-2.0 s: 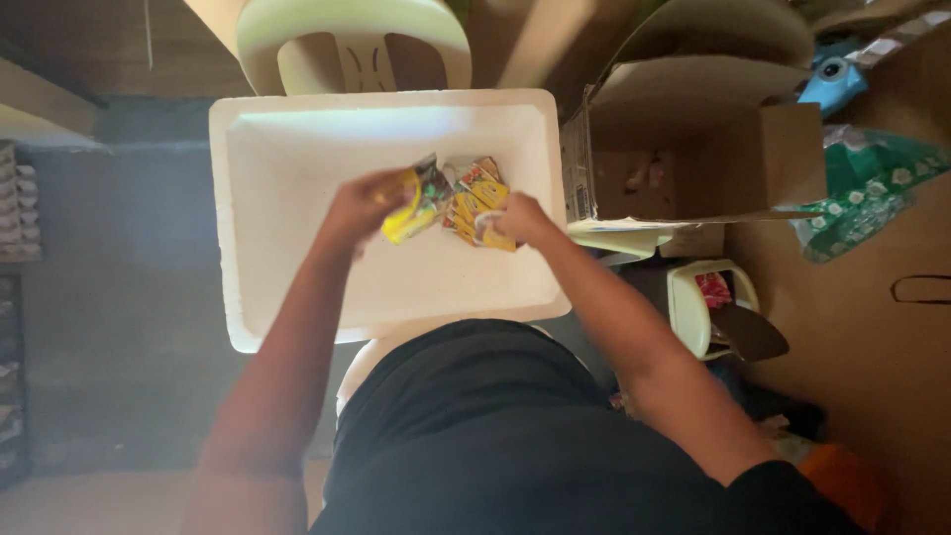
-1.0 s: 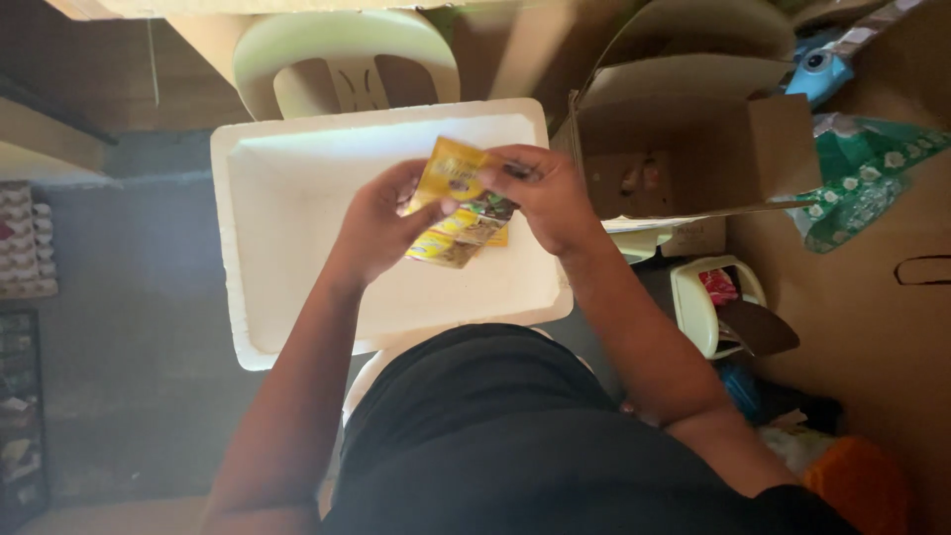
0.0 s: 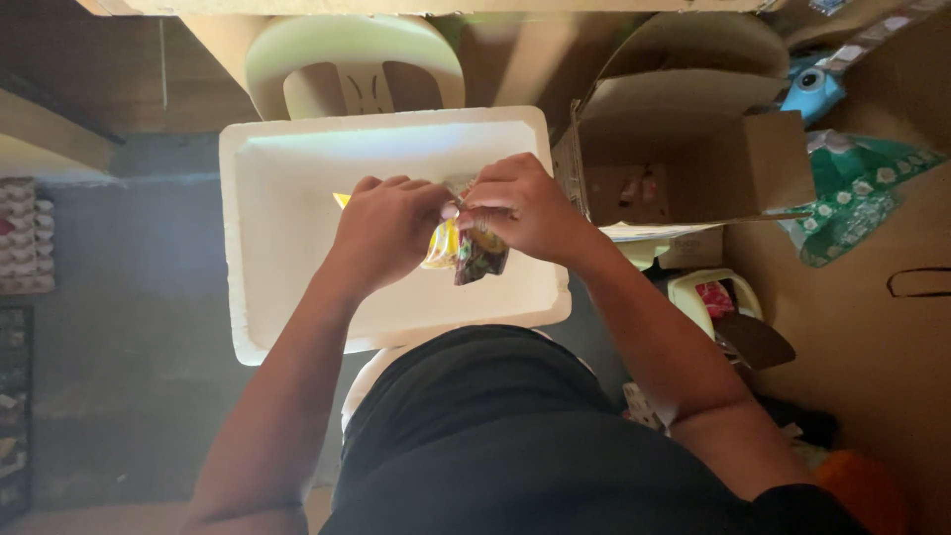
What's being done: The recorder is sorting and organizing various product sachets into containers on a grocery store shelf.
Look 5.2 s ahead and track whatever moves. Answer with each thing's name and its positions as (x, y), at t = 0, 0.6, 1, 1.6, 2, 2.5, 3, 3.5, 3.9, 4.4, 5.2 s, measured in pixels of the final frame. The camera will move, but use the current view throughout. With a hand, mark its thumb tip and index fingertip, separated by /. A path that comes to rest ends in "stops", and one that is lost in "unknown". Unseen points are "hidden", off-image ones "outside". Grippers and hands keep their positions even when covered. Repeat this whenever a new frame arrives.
bunch of yellow oyster sauce sachets: (453, 241) (442, 227) (445, 228) (416, 231) (403, 225) (426, 229) (422, 238) (440, 228) (439, 245) (438, 251) (436, 227)
yellow and green sauce sachet: (481, 256) (466, 224) (465, 224) (492, 206) (488, 233) hidden hidden hidden hidden hidden hidden
left hand: (439, 215)/(447, 215) (445, 232)/(443, 235) (443, 236)/(449, 234) (421, 225)/(428, 223) (409, 240)/(394, 203) (431, 241)/(421, 213) (415, 212)/(416, 211) (427, 216)/(431, 218) (432, 220)/(436, 235) (440, 255)/(430, 248) (415, 221)/(412, 189)
right hand: (464, 228)/(468, 216) (463, 237)/(474, 228) (476, 232)/(475, 232) (484, 227)/(482, 218) (492, 229)/(492, 226) (444, 220)/(437, 201) (459, 210)/(464, 161) (449, 221)/(453, 216) (442, 229)/(448, 222) (446, 250)/(459, 236) (454, 229)/(450, 208)

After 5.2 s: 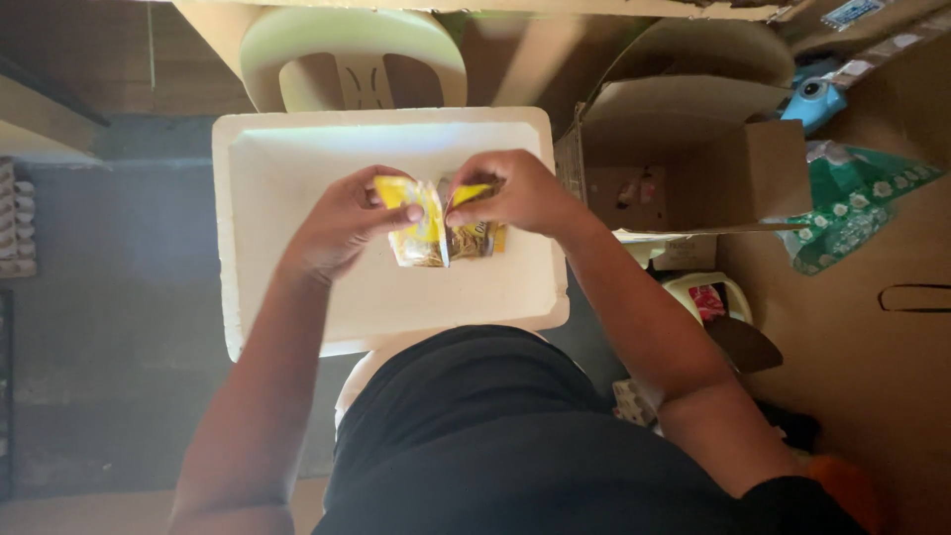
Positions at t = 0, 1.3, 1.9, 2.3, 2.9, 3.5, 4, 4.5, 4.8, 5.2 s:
bunch of yellow oyster sauce sachets: (438, 223) (445, 177) (447, 183) (391, 163) (436, 196) (447, 203) (453, 208) (467, 183) (459, 192) (461, 200)
left hand: (417, 216)/(415, 183) (441, 192)/(435, 173) (449, 198)/(446, 178) (432, 184)/(420, 162) (407, 173)/(432, 169) (439, 196)/(441, 173) (448, 196)/(449, 188) (453, 200)/(450, 191) (442, 184)/(425, 165) (435, 164)/(431, 178)
right hand: (456, 226)/(453, 204) (461, 205)/(459, 183) (466, 204)/(459, 186) (486, 164)/(485, 156) (461, 203)/(452, 189) (457, 193)/(445, 195) (465, 194)/(484, 157) (508, 164)/(509, 161) (481, 188)/(487, 163) (480, 179)/(477, 177)

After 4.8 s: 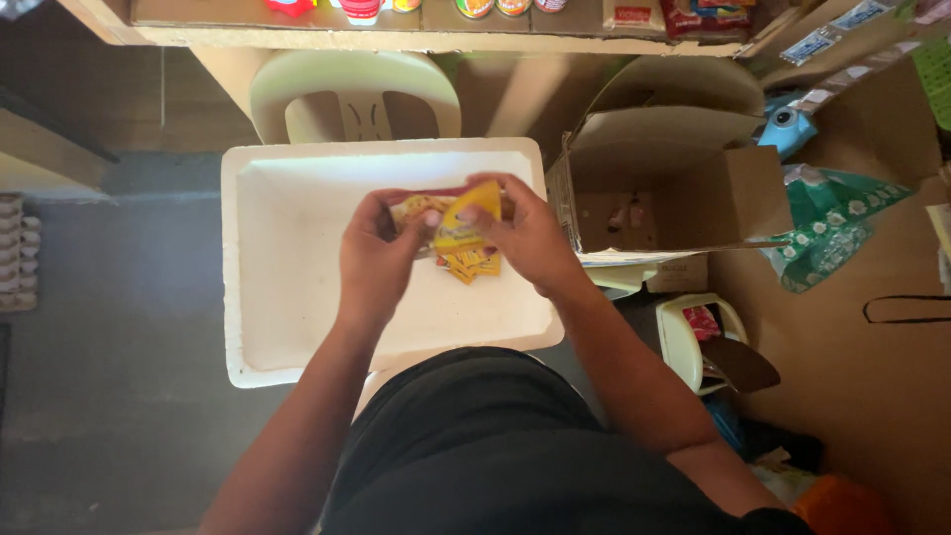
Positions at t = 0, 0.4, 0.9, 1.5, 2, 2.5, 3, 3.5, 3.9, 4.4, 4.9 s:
bunch of yellow oyster sauce sachets: (446, 220) (448, 228) (446, 233) (446, 225) (451, 229) (455, 229) (438, 236) (440, 285) (393, 294) (388, 277) (377, 293)
yellow and green sauce sachet: hidden hidden hidden hidden hidden hidden hidden hidden (464, 245) (460, 249) (511, 220)
left hand: (429, 214)/(414, 196) (422, 195)/(420, 208) (430, 200)/(417, 213) (414, 210)/(413, 201) (455, 230)/(450, 209) (445, 222)/(439, 230) (429, 228)/(426, 240) (426, 269)/(431, 266) (376, 287)/(378, 282) (372, 269)/(379, 263) (361, 282)/(367, 277)
right hand: (467, 215)/(472, 192) (465, 207)/(463, 206) (454, 223)/(450, 212) (455, 240)/(456, 213) (469, 216)/(472, 218) (474, 200)/(468, 207) (458, 257)/(458, 256) (460, 291)/(458, 297) (461, 264)/(456, 259) (452, 258)/(467, 250) (508, 228)/(520, 228)

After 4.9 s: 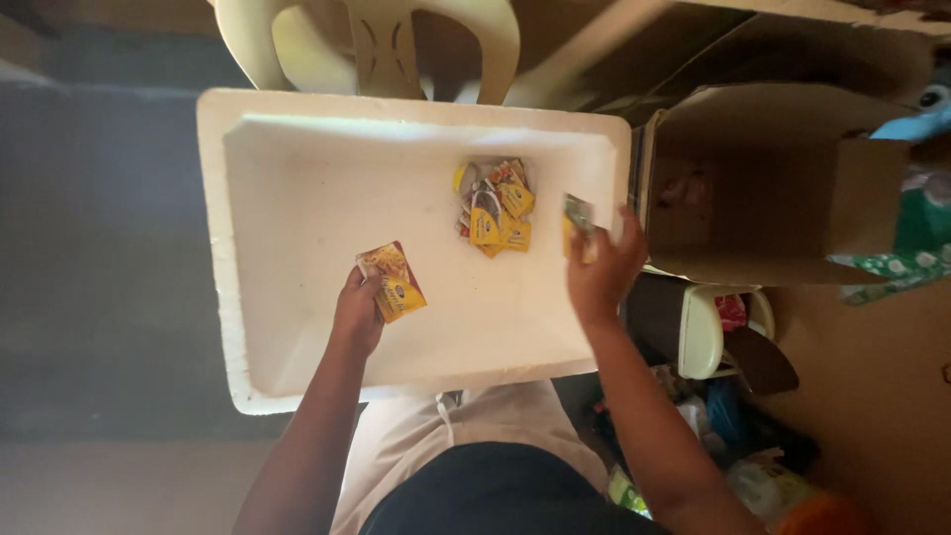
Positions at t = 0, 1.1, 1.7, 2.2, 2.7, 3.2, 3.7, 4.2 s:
bunch of yellow oyster sauce sachets: (391, 281) (414, 278) (511, 244) (500, 251) (506, 249) (623, 248) outside (797, 45)
yellow and green sauce sachet: (576, 224) (560, 224) (529, 246) (505, 253) (513, 250) (630, 246) outside (800, 47)
left hand: (373, 268)/(380, 256) (397, 262)/(405, 251) (491, 226)/(513, 207) (503, 249)/(505, 226) (477, 214)/(469, 202) (677, 339)/(579, 196) unknown
right hand: (570, 235)/(587, 238) (565, 222)/(601, 221) (537, 259)/(553, 237) (527, 273)/(523, 244) (549, 303)/(531, 272) (729, 306)/(693, 261) unknown

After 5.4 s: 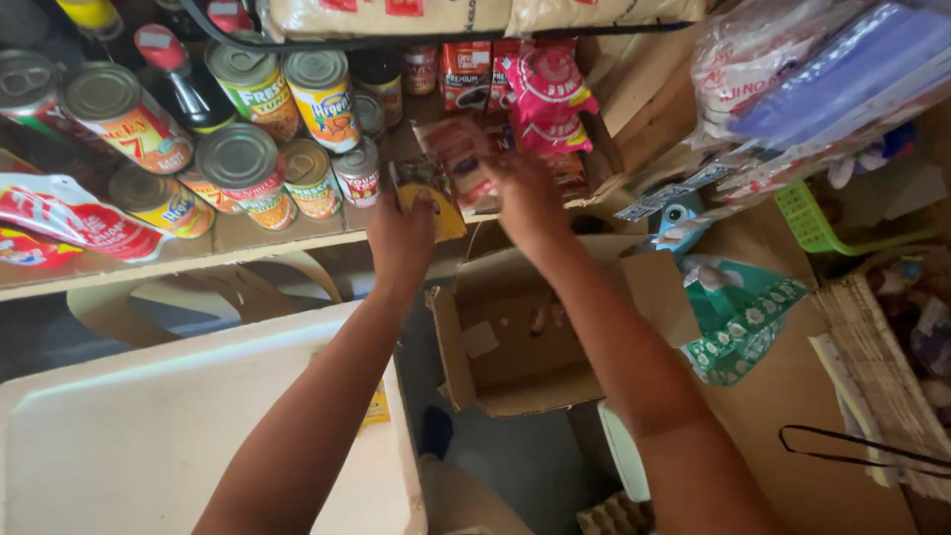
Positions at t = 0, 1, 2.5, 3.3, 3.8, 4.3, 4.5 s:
bunch of yellow oyster sauce sachets: (428, 204) (420, 172) (160, 233) stops
yellow and green sauce sachet: (428, 204) (420, 172) (160, 233) stops
left hand: (423, 193)/(409, 196) (436, 203)/(408, 179) (272, 404)/(273, 391) (282, 415)/(283, 418) (298, 393)/(301, 391) (336, 361)/(329, 357) (338, 375)/(327, 371)
right hand: (502, 185)/(481, 155) (447, 216)/(438, 187) (322, 389)/(321, 372) (318, 444)/(326, 437) (332, 414)/(341, 407) unknown

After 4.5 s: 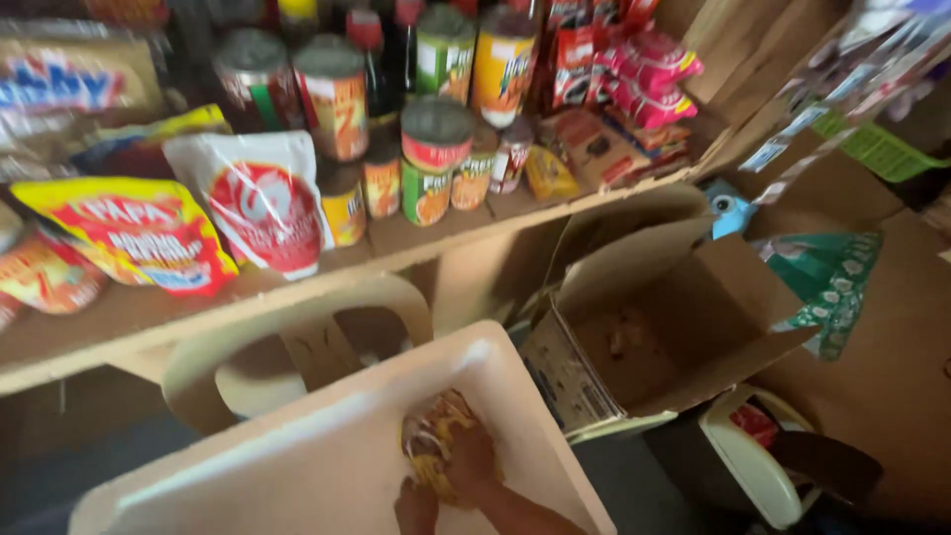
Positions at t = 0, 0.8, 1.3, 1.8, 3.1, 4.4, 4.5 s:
bunch of yellow and maroon sachets: (429, 446) (429, 473) (443, 516) (435, 532) (442, 528) outside outside
left hand: (432, 475)/(416, 475) (424, 499)/(415, 483) (398, 520)/(411, 513) (379, 507)/(395, 492) outside/(402, 500) outside/(369, 509) outside/(366, 507)
right hand: (441, 500)/(447, 482) (440, 487)/(441, 484) (462, 515)/(452, 486) (464, 491)/(458, 467) (469, 494)/(466, 479) outside/(443, 504) outside/(444, 501)

